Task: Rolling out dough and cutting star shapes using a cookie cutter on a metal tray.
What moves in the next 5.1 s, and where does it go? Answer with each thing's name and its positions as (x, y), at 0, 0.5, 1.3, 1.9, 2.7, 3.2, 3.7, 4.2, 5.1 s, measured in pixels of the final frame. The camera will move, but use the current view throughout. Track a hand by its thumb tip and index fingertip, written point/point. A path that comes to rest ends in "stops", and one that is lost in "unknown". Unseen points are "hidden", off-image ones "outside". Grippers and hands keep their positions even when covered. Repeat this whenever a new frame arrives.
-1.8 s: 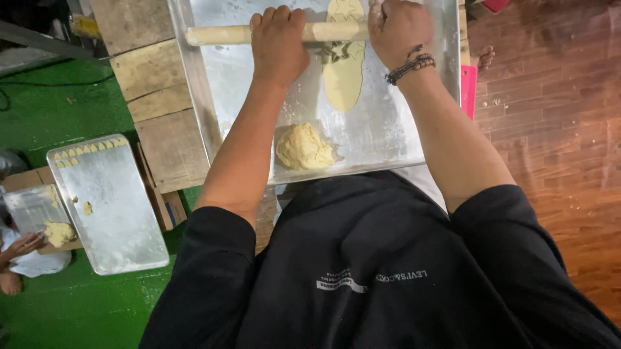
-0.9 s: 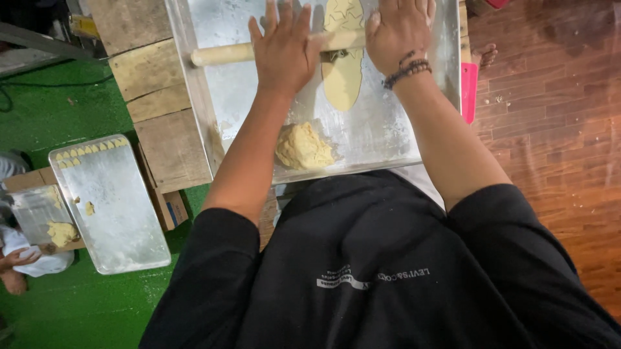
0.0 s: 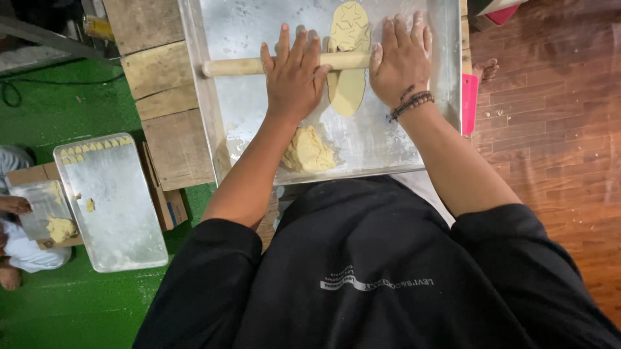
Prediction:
wooden rolling pin: (310, 63) (308, 65) (307, 53) (311, 50) (296, 87) stops
metal star cookie cutter: (343, 52) (343, 52) (343, 52) (343, 52) (343, 52) (340, 58) (370, 64) (357, 80) (358, 78)
left hand: (328, 64)/(316, 39) (325, 64)/(317, 37) (326, 37)/(319, 14) (327, 37)/(317, 9) (288, 83)/(298, 78) (291, 86)/(295, 78) (291, 82)/(294, 81) (291, 88)/(295, 83) (288, 89)/(295, 80)
right hand: (377, 44)/(388, 17) (375, 47)/(385, 19) (379, 23)/outside (377, 18)/outside (357, 65)/(358, 39) (352, 65)/(338, 41) (375, 71)/(384, 42) (360, 93)/(368, 71) (361, 91)/(371, 56)

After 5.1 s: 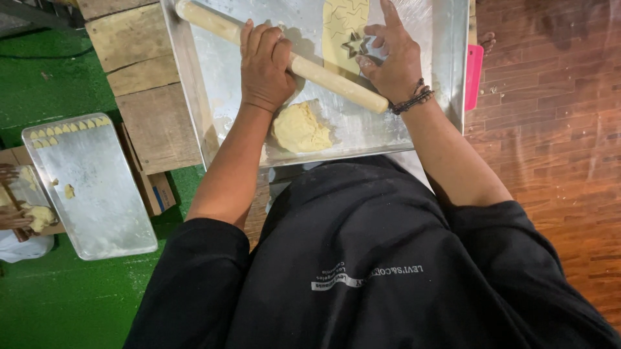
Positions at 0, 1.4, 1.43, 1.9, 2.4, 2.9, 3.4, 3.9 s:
wooden rolling pin: (284, 57) (288, 58) (289, 56) (308, 37) (306, 37) (309, 41) stops
left hand: (279, 58)/(287, 48) (281, 63)/(290, 52) (284, 63)/(291, 53) (308, 50)/(315, 39) (345, 47)/(339, 8) (341, 43)/(336, 3) (340, 45)/(337, 5) (340, 49)/(335, 5)
right hand: (358, 60)/(371, 20) (388, 50)/(381, 25) (386, 47)/(380, 33) (379, 26)/(390, 1) (378, 25)/outside (378, 21)/outside (376, 25)/outside (376, 25)/outside

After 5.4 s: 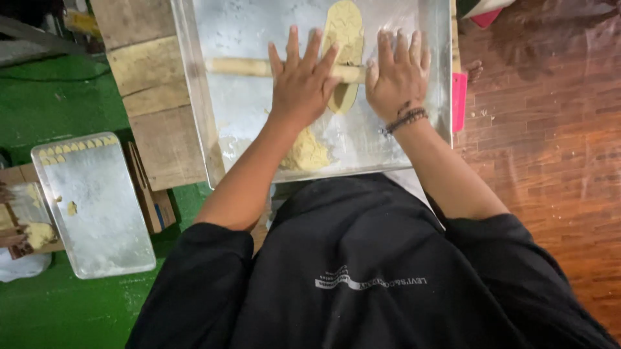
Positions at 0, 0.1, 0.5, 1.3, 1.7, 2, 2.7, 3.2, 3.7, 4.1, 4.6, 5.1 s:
wooden rolling pin: (310, 71) (311, 71) (313, 75) (313, 76) (275, 79) (274, 84) (276, 83) (278, 84) stops
metal star cookie cutter: (348, 69) (348, 69) (348, 69) (348, 69) (353, 74) (352, 74) (335, 78) stops
left hand: (340, 77)/(338, 42) (340, 79)/(337, 47) (337, 81)/(334, 48) (302, 83)/(318, 68) (283, 82)/(286, 73) (274, 79)/(279, 75) stops
right hand: (371, 59)/(383, 29) (371, 60)/(384, 28) (369, 62)/(383, 34) (369, 70)/(385, 41) (364, 87)/(361, 54) (359, 84)/(356, 49) (335, 92)/(351, 59) (333, 92)/(362, 54) stops

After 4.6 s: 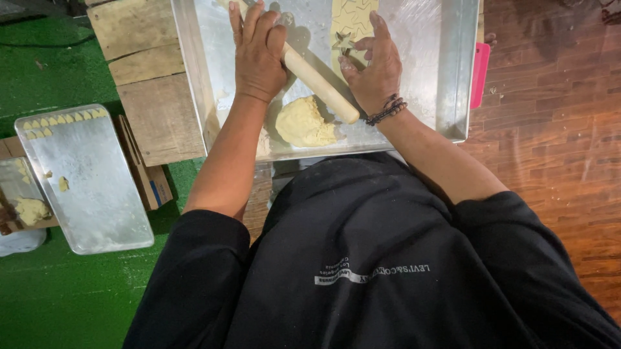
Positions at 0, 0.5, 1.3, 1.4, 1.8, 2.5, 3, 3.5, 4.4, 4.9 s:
wooden rolling pin: (282, 50) (284, 49) (284, 49) (283, 50) (284, 49) (281, 47) (283, 48) (277, 45) (304, 34) (304, 33)
left hand: (279, 40)/(282, 36) (278, 41)/(283, 37) (278, 41)/(284, 35) (278, 41)/(284, 35) (278, 41)/(283, 36) (281, 38)/(285, 36) (279, 39)/(284, 37) (287, 42)/(286, 37) (343, 38)/outside (336, 25)/outside
right hand: (344, 59)/(376, 17) (342, 60)/(377, 17) (341, 57)/(371, 15) (341, 58)/(370, 15) (340, 59)/(371, 15) (340, 59)/(381, 14) (343, 60)/(380, 16) (370, 58)/(388, 14) (386, 26)/outside (382, 9)/outside

